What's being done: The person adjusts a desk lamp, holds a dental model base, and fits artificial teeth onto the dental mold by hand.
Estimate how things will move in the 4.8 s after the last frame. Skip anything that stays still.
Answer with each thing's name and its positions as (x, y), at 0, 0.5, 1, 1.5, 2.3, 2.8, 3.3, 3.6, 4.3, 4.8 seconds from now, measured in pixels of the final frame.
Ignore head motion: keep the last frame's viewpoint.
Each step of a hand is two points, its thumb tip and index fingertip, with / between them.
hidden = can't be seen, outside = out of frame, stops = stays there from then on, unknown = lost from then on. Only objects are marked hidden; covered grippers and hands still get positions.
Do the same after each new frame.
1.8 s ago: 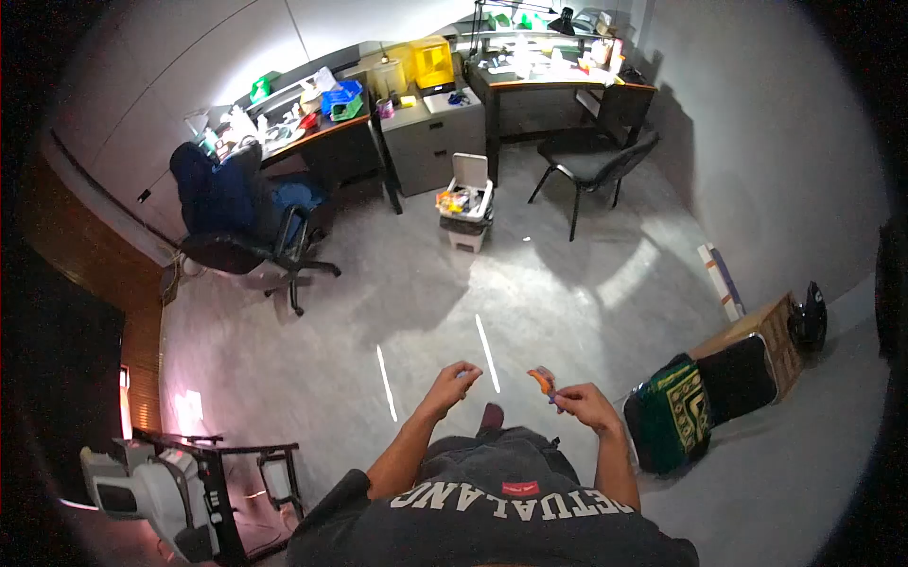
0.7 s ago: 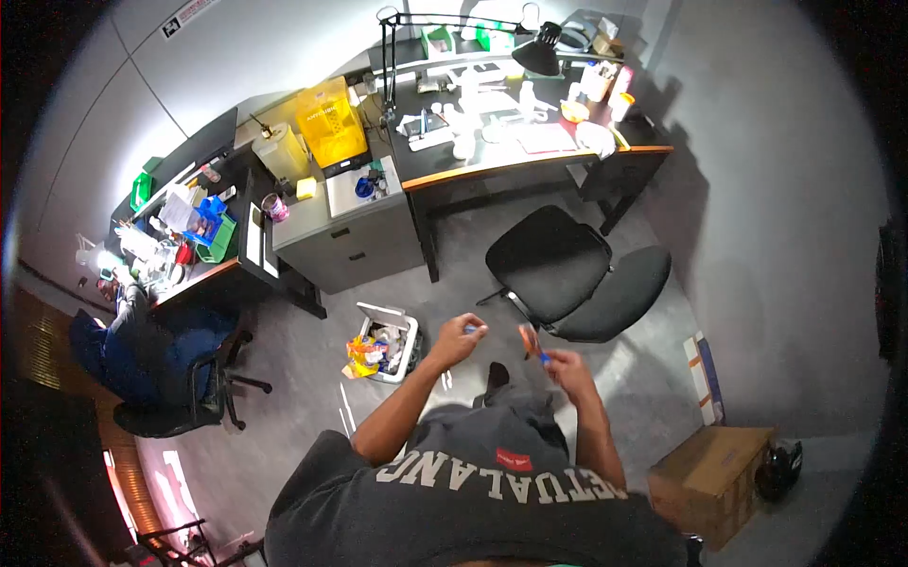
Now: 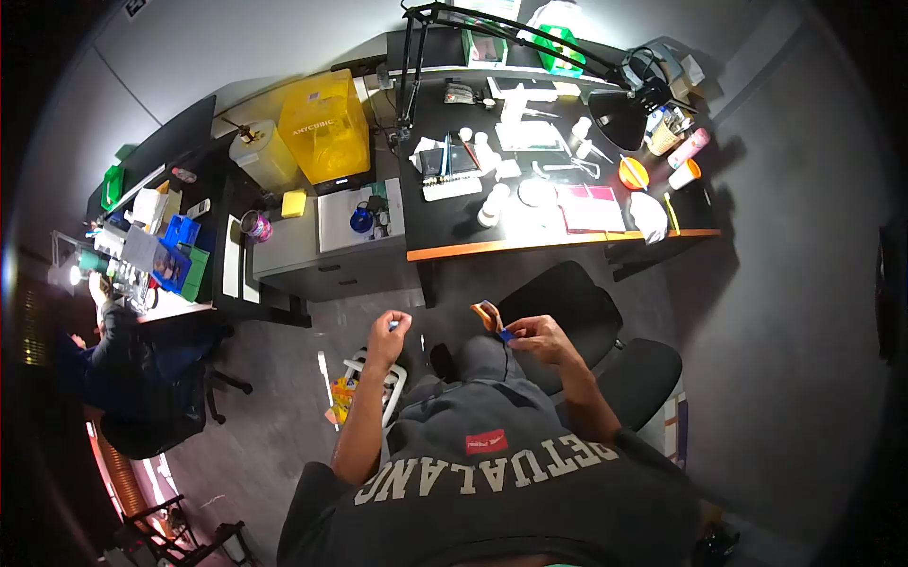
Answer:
orange and blue dental impression tray: (491, 319) (463, 225) (556, 169) (584, 52) hidden hidden hidden hidden hidden hidden
pale blue dental model base: (393, 325) hidden hidden hidden (428, 336) hidden hidden hidden (496, 329) (501, 335)
black padded chair: (582, 333) (582, 333) hidden hidden hidden (618, 341) (593, 314) (590, 310) hidden hidden
left hand: (407, 318)/(406, 322) (376, 305)/(379, 308) (384, 280)/(386, 283) (412, 278)/(414, 282) (444, 327)/(442, 335) (444, 348)/(441, 344) (439, 356)/(438, 336) (446, 360)/(449, 346) (511, 329)/(509, 325) (492, 323)/(498, 323)
right hand: (511, 344)/(505, 333) (491, 247)/(481, 238) (578, 185)/(573, 179) (598, 63)/(596, 60) (656, 146)/(659, 151) (579, 307)/(570, 298) (566, 309)/(555, 305) (569, 291)/(575, 291) (624, 285)/(620, 282) (618, 286)/(604, 284)

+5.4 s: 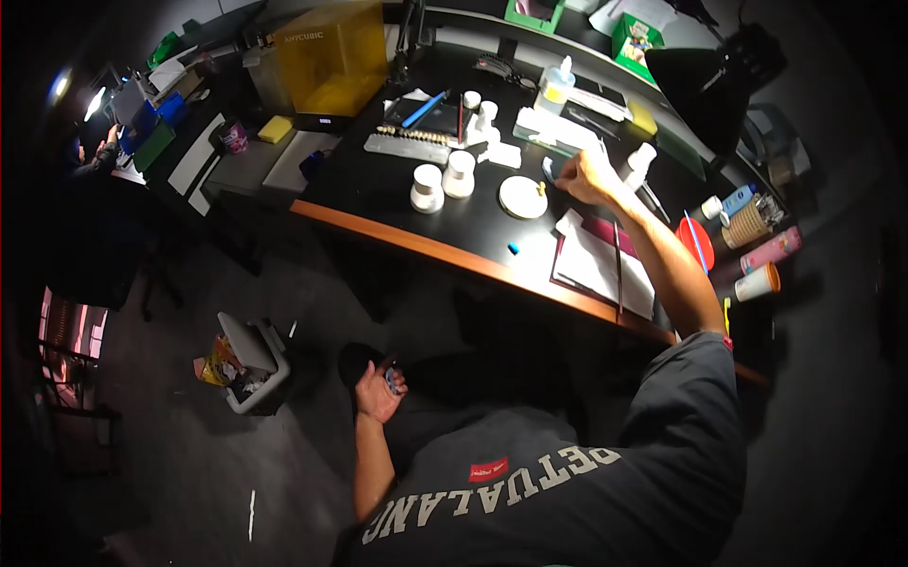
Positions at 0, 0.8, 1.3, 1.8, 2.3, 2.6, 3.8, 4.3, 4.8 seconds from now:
small curved blue-gray dental model: (549, 169) outside hidden hidden hidden hidden hidden hidden hidden
small piece of white tissue: (501, 155) (501, 155) (501, 155) (501, 155) (501, 155) (501, 155) (501, 155) (503, 154) (562, 135)
left hand: (368, 361)/(395, 356) (367, 349)/(394, 341) (375, 352)/(398, 346) (379, 351)/(399, 346) (383, 357)/(398, 349) (385, 357)/(398, 349) (383, 353)/(397, 347) (380, 360)/(392, 355) (373, 352)/(389, 344)
right hand: (561, 184)/(565, 180) outside (526, 79)/(526, 62) (524, 390)/(517, 393) (539, 399)/(528, 390) (625, 412)/(607, 396) (623, 373)/(616, 362) (518, 148)/(519, 145) (552, 133)/(555, 126)

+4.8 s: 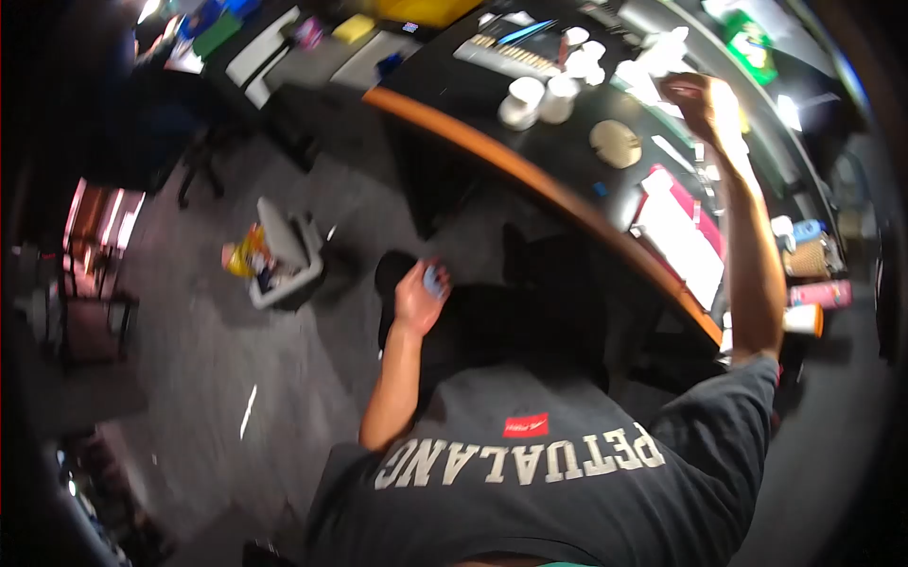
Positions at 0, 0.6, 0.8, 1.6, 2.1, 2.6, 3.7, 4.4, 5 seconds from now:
pale blue dental model base: (433, 281) (474, 273) (482, 271) (504, 276) (504, 280) (508, 288) (495, 308) (496, 302) (473, 282)
small piece of white tissue: (670, 94) (506, 280) (482, 269) (505, 285) (498, 272) (507, 283) (504, 295) stops
left hand: (419, 262)/(437, 258) (460, 252)/(480, 240) (474, 261)/(494, 241) (500, 279)/(506, 260) (497, 282)/(501, 264) (492, 280)/(503, 266) (493, 290)/(501, 285) (489, 291)/(495, 282) (471, 278)/(473, 265)
right hand: (663, 88)/(665, 82) (522, 284)/(520, 274) (489, 290)/(490, 278) (521, 280)/(524, 275) (511, 283)/(507, 278) (520, 287)/(515, 292) (509, 315)/(508, 310) (512, 304)/(513, 301) (508, 306)/(509, 306)

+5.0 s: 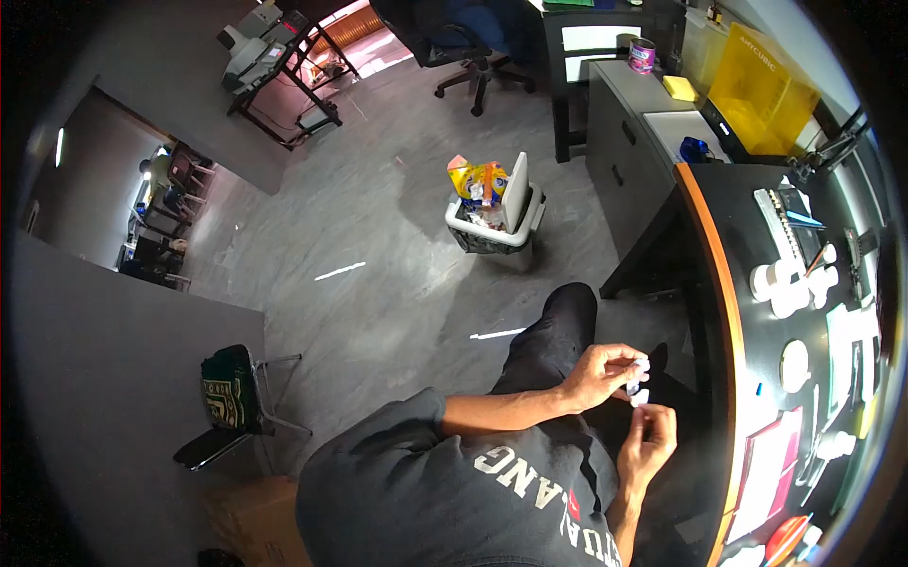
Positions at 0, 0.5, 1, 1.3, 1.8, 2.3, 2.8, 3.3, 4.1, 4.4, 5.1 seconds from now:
pale blue dental model base: (637, 373) (649, 382) (645, 384) (647, 382) (645, 390) (639, 395) (636, 412) (649, 428) (627, 401) (610, 377) (611, 365)
small piece of white tissue: (640, 397) (641, 401) (656, 398) (651, 394) (651, 399) (647, 401) (652, 413) (734, 411) (837, 395) (824, 373) (826, 376)
left hand: (640, 369)/(647, 361) (652, 367)/(664, 363) (646, 366)/(655, 364) (650, 375)/(655, 368) (648, 390)/(653, 383) (641, 397)/(648, 387) (637, 410)/(648, 400) (644, 433)/(658, 421) (626, 394)/(637, 382) (608, 371)/(618, 359) (607, 357)/(617, 345)
right hand: (640, 411)/(640, 411) (631, 403)/(630, 405) (658, 407)/(659, 398) (645, 403)/(653, 391) (636, 417)/(642, 407) (633, 423)/(635, 414) (642, 431)/(645, 426) (644, 440)/(652, 443) (837, 400)/(842, 391) (825, 382)/(827, 375) (810, 379)/(815, 377)

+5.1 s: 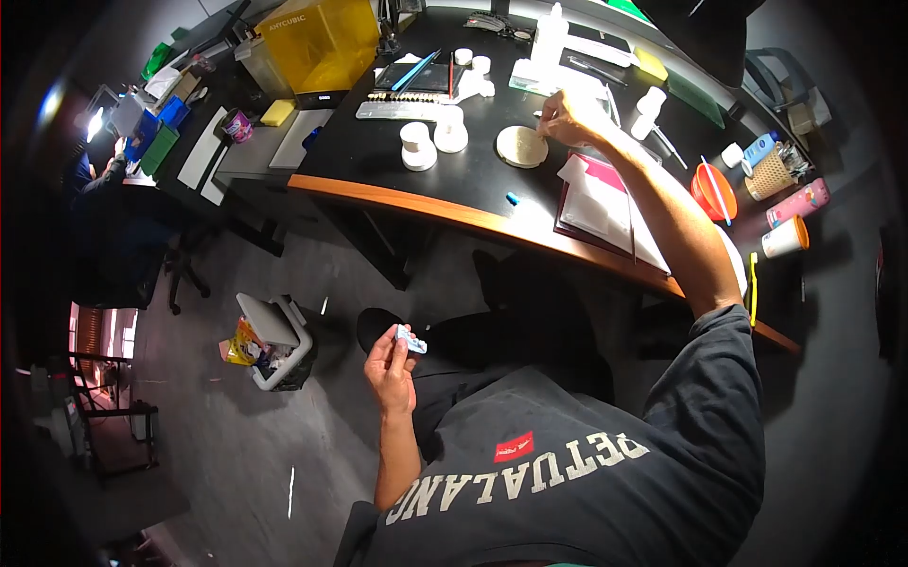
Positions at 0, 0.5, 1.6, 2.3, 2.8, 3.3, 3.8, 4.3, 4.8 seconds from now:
pale blue dental model base: (411, 340) (407, 344) (605, 85) (616, 104) stops
row of yellowish artificial teeth: (541, 130) (570, 122) (639, 102) (624, 106) (620, 113) stops
left hand: (401, 341)/(398, 326) (396, 345)/(392, 329) (601, 76)/(602, 66) (616, 109)/(613, 93) (618, 113)/(615, 97) stops
right hand: (544, 132)/(547, 124) (574, 117)/(579, 117) (647, 110)/(646, 107) (630, 113)/(630, 109) (623, 119)/(622, 114) stops

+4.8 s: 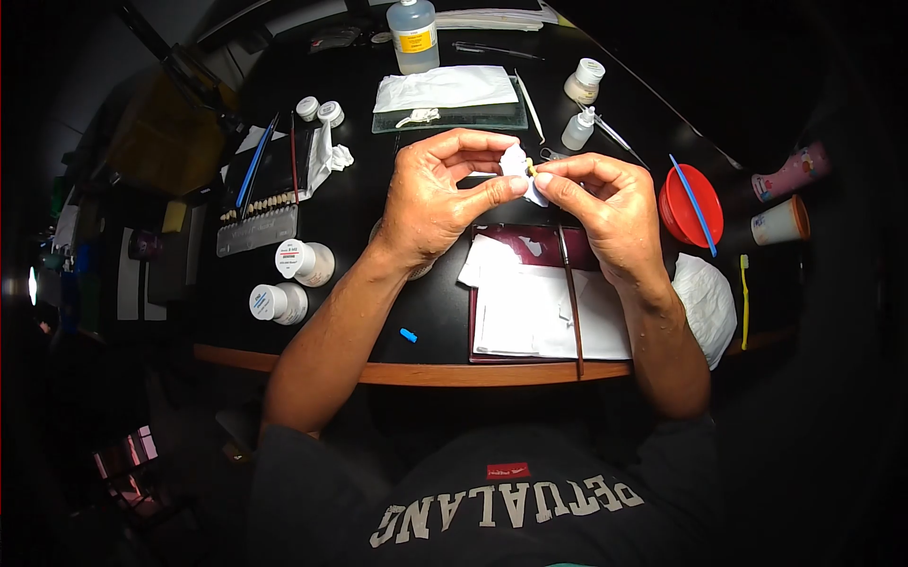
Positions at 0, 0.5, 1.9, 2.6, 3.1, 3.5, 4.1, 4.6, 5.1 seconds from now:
left hand: (524, 191)/(518, 146) (520, 189)/(520, 144) (512, 171)/(507, 141) (505, 171)/(515, 125) (509, 174)/(519, 128) (510, 174)/(520, 129) (511, 172)/(515, 129) (516, 173)/(518, 134) (523, 187)/(522, 147)
right hand: (544, 184)/(539, 171) (544, 185)/(542, 177) (541, 187)/(534, 163) (540, 185)/(548, 167) (545, 186)/(552, 170) (541, 190)/(549, 172) (561, 168)/(553, 158) (561, 163)/(552, 156) (548, 176)/(548, 168)

